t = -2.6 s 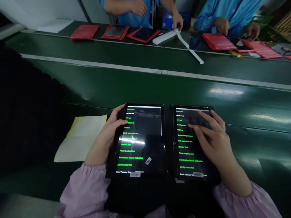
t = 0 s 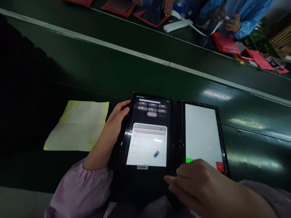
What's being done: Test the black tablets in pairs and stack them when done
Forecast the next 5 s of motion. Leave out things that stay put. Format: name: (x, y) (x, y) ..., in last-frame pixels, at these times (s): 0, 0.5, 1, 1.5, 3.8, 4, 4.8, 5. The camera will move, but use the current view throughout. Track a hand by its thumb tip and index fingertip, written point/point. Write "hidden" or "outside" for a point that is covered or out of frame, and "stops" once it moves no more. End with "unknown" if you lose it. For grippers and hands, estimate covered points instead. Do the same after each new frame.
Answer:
yellow sticker backing sheet: (78, 126) (78, 126) (78, 126) (78, 126) (82, 120) (93, 123) (135, 164) (140, 186)
left hand: (128, 106)/(129, 101) (129, 105)/(131, 102) (128, 106)/(131, 102) (129, 106)/(131, 102) (117, 125)/(103, 117) (100, 138)/(98, 142) unknown
right hand: (169, 183)/(180, 198) (173, 163)/(174, 175) (176, 154)/(170, 161) (159, 134)/(152, 126) unknown

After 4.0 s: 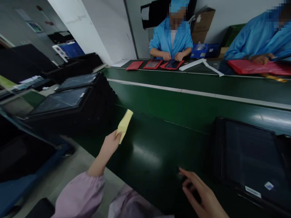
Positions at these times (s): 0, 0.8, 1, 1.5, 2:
yellow sticker backing sheet: (124, 125) (143, 158) (142, 173) (155, 186) (156, 180)
right hand: (182, 185)/(175, 169) (152, 164)/(150, 161) (149, 173)/(149, 170) (167, 184)/(175, 187) (167, 149)/(174, 160)

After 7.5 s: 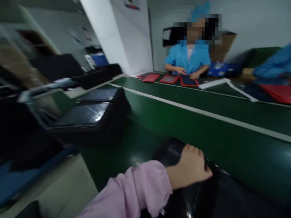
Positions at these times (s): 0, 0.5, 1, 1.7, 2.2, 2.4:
black tablet tray: (205, 191) (196, 165) (198, 193) (201, 192) stops
left hand: (205, 166)/(197, 155) (184, 148)/(183, 135) (149, 168)/(149, 149) (155, 159)/(151, 143) (154, 167)/(149, 142) (150, 186)/(147, 149)

